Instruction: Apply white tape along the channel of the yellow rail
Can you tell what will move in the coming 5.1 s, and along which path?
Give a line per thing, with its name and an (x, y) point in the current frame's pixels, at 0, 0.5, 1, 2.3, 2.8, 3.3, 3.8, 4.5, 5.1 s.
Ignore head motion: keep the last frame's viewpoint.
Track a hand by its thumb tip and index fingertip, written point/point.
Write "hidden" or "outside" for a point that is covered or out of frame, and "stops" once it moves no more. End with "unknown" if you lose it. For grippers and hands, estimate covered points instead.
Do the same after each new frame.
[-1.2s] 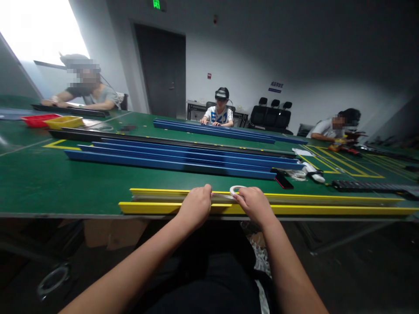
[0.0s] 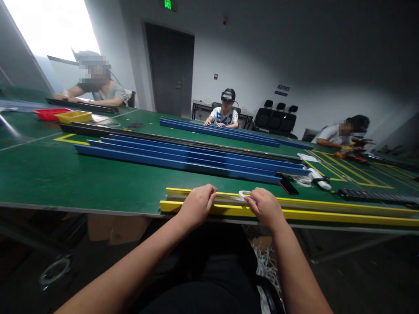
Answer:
long yellow channel rail: (293, 210) (294, 211) (296, 210) (317, 213) stops
white tape roll: (247, 195) (229, 193) hidden (264, 199) (273, 193) (273, 195) (274, 199) stops
left hand: (216, 194)/(216, 194) (169, 191)/(167, 195) (171, 186)/(171, 189) (196, 196)/(193, 199) (195, 198)/(193, 201) (194, 199)/(193, 202) (196, 198)/(193, 195) (203, 200)/(203, 198) (212, 201)/(214, 198)
right hand: (245, 198)/(250, 203) (223, 196)/(225, 190) (224, 191)/(229, 193) (254, 200)/(254, 196) (249, 203)/(255, 200) (247, 203)/(253, 201) stops

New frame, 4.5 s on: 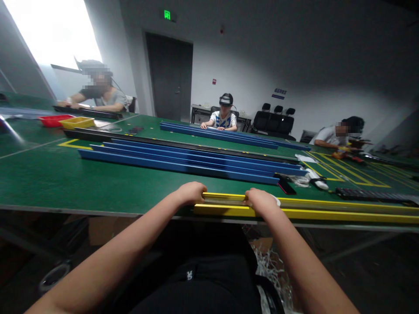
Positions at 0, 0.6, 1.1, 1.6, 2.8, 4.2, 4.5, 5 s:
left hand: (202, 201)/(203, 199) (211, 201)/(213, 199) (216, 202)/(218, 199) (220, 202)/(221, 200) (230, 201)/(230, 199) (234, 201)/(233, 199) stops

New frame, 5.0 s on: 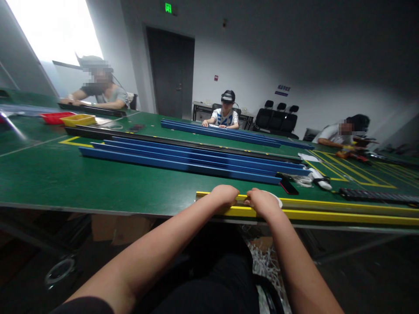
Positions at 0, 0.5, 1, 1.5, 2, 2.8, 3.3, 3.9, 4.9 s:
long yellow channel rail: (314, 211) (314, 211) (301, 211) (277, 207) stops
left hand: (236, 203)/(235, 200) (237, 202)/(235, 200) (223, 201)/(222, 199) (197, 198)/(195, 196) (198, 197)/(196, 196) (197, 199)/(198, 196) (201, 199)/(199, 196) (210, 199)/(208, 197) (220, 201)/(221, 197)

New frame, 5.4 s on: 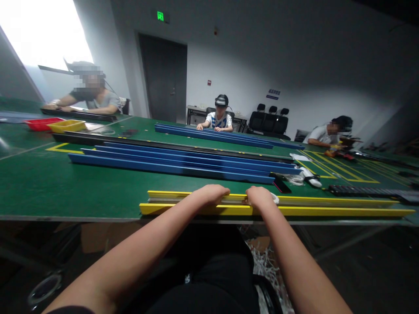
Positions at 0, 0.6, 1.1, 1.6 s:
left hand: (221, 202)/(226, 199) (230, 203)/(228, 199) (239, 204)/(232, 199) (247, 205)/(240, 200)

